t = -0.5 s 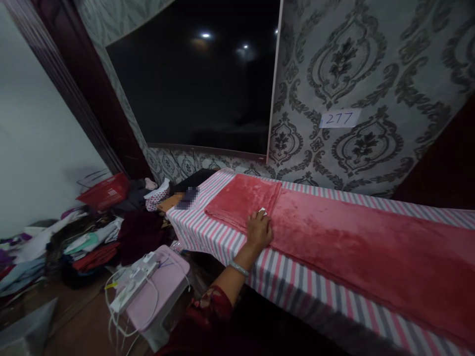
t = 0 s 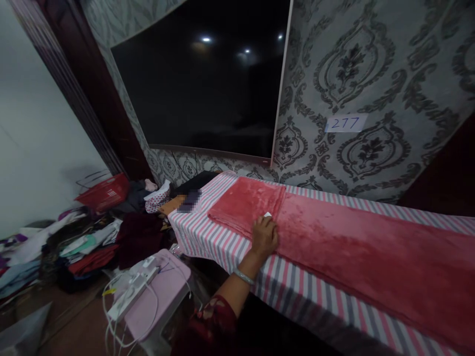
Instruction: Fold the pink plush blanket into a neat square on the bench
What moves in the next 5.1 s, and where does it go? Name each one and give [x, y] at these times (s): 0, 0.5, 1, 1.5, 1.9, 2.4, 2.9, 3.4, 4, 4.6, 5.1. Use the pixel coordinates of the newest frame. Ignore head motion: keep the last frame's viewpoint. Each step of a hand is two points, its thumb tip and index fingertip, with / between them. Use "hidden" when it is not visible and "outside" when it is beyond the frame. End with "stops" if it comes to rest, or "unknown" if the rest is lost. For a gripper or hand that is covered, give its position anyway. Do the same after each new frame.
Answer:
pink plush blanket: [341, 242] [309, 225] [295, 220] [294, 214] [291, 213] [286, 213] [289, 211] [291, 215] [291, 215] [291, 215] [288, 213]
left hand: [275, 230]/[279, 227] [280, 228]/[284, 224] [309, 218]/[303, 215] [342, 209]/[339, 197] [334, 205]/[328, 195] [327, 199]/[327, 191] unknown

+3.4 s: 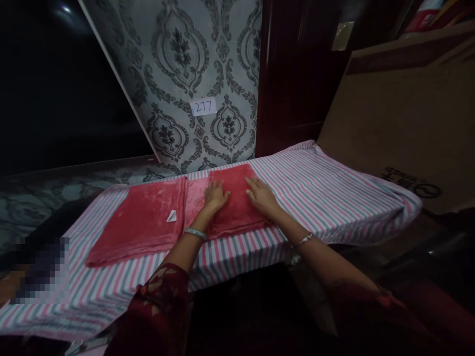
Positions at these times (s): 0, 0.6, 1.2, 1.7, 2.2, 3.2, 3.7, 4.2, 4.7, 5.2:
left hand: [227, 194]/[221, 182] [229, 204]/[222, 193] [215, 181]/[213, 174] [209, 183]/[207, 174] [223, 186]/[217, 177] [221, 183]/[212, 178] [219, 182]/[210, 179] [225, 219]/[220, 206] [219, 232]/[218, 217] [208, 238]/[214, 225]
right hand: [246, 193]/[245, 182] [246, 208]/[245, 197] [231, 236]/[225, 219] [229, 229]/[217, 220] [234, 191]/[233, 180] [228, 180]/[229, 173] [230, 183]/[231, 176] [236, 205]/[235, 194] [241, 211]/[239, 199] [247, 230]/[242, 217]

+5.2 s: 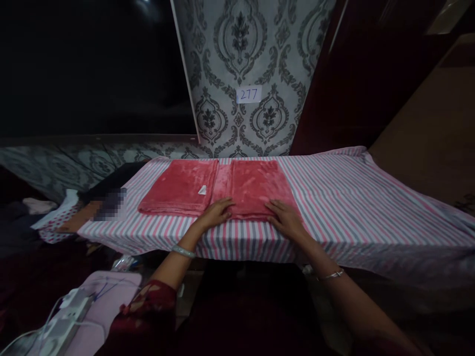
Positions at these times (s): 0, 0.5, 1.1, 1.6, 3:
left hand: [230, 214]/[237, 205] [228, 202]/[233, 201] [223, 216]/[233, 209] [251, 203]/[247, 188] [242, 205]/[241, 191]
right hand: [268, 217]/[264, 205] [268, 215]/[261, 201] [264, 215]/[256, 216] [261, 201]/[262, 189] [286, 199]/[291, 193]

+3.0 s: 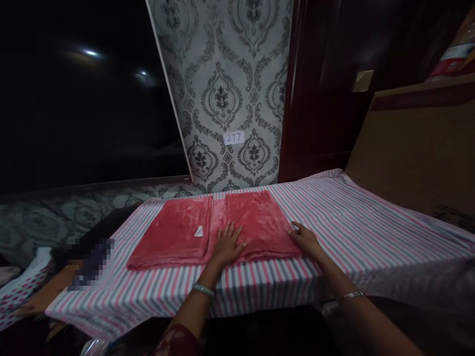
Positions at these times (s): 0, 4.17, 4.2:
pink plush blanket: [215, 228] [190, 238] [196, 234]
left hand: [244, 243]/[241, 227] [162, 221]/[162, 223] [163, 219]/[165, 220]
right hand: [287, 230]/[290, 223] [217, 233]/[215, 224] [221, 226]/[218, 217]

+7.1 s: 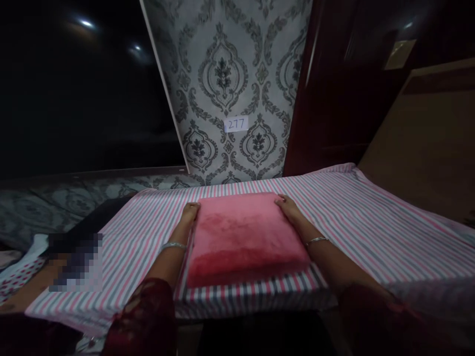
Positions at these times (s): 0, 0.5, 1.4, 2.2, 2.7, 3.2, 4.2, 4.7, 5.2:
left hand: [204, 205]/[200, 209] [202, 261]/[198, 260] unknown
right hand: [275, 201]/[276, 195] [308, 245]/[303, 243] [303, 272]/[305, 239] [307, 263]/[306, 241] [315, 257]/[307, 252] [321, 235]/[310, 219] [243, 211]/[242, 204] [257, 205]/[256, 200] [261, 206]/[262, 200]

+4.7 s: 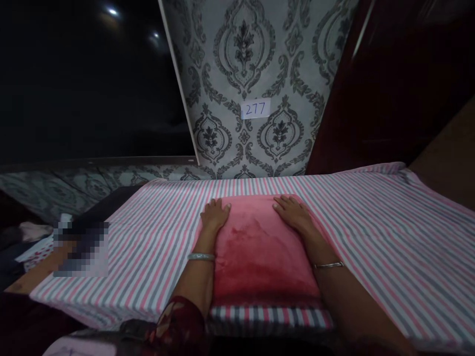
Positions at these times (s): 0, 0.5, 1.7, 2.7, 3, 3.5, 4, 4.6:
left hand: [227, 204]/[220, 200] [224, 203]/[219, 201] [257, 249]/[250, 226] [231, 263]/[228, 242] [263, 293]/[261, 259] [218, 289]/[222, 262] [215, 275]/[222, 256] [245, 213]/[241, 200]
right hand: [274, 205]/[273, 199] [279, 206]/[279, 199] [271, 241]/[268, 223] [292, 250]/[286, 229] [269, 274]/[260, 252] [321, 270]/[311, 245] [314, 259]/[304, 240] [263, 211]/[261, 201]

